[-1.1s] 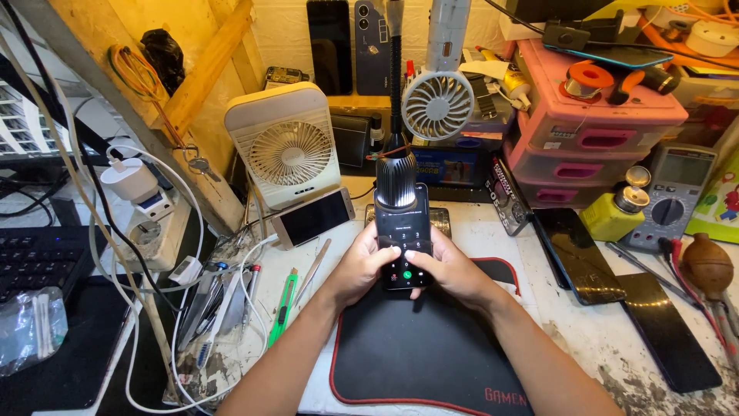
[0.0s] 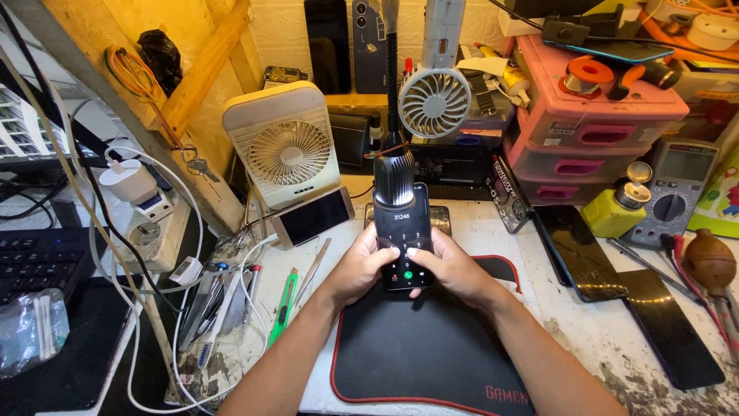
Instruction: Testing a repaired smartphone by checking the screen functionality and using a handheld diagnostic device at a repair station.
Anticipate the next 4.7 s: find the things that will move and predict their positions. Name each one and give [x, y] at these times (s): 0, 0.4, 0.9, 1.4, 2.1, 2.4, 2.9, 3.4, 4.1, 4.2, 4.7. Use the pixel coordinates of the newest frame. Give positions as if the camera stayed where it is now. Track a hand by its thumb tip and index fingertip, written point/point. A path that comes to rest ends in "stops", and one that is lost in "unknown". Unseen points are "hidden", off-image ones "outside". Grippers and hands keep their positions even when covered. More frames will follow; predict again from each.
black smartphone with dial pad on screen: [404, 238] [404, 237] [404, 238] [404, 237] [403, 238] [404, 238] [406, 238] [400, 240] [400, 244] [401, 245] [388, 298]
left hand: [398, 252]/[403, 217] [399, 260]/[403, 217] [399, 261]/[403, 215] [393, 267]/[397, 213] [399, 258]/[401, 213] [400, 252]/[404, 218] [402, 247]/[409, 223] [386, 231]/[400, 211] [384, 228]/[397, 204] [386, 231]/[400, 207] [391, 233]/[399, 243]
right hand: [404, 252]/[398, 240] [402, 262]/[398, 241] [403, 261]/[400, 243] [410, 263]/[395, 240] [408, 254]/[396, 239] [410, 249]/[395, 241] [406, 242]/[399, 242] [410, 279]/[394, 240] [409, 282]/[394, 237] [410, 275]/[397, 238] [418, 257]/[420, 303]

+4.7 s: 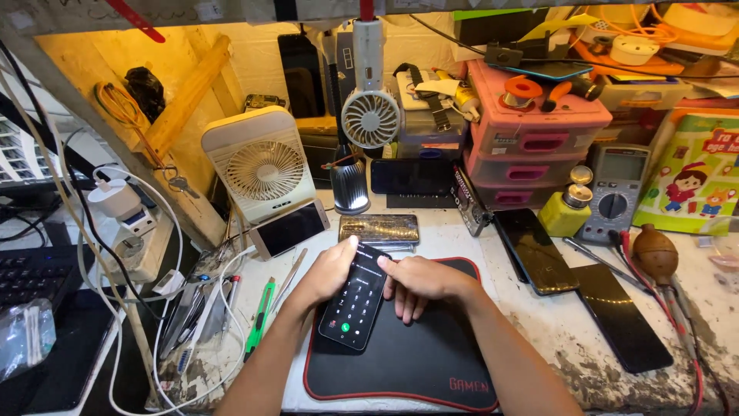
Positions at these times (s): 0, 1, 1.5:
right hand: [381, 257]/[387, 301] [420, 284]/[432, 299] [420, 279]/[429, 295]

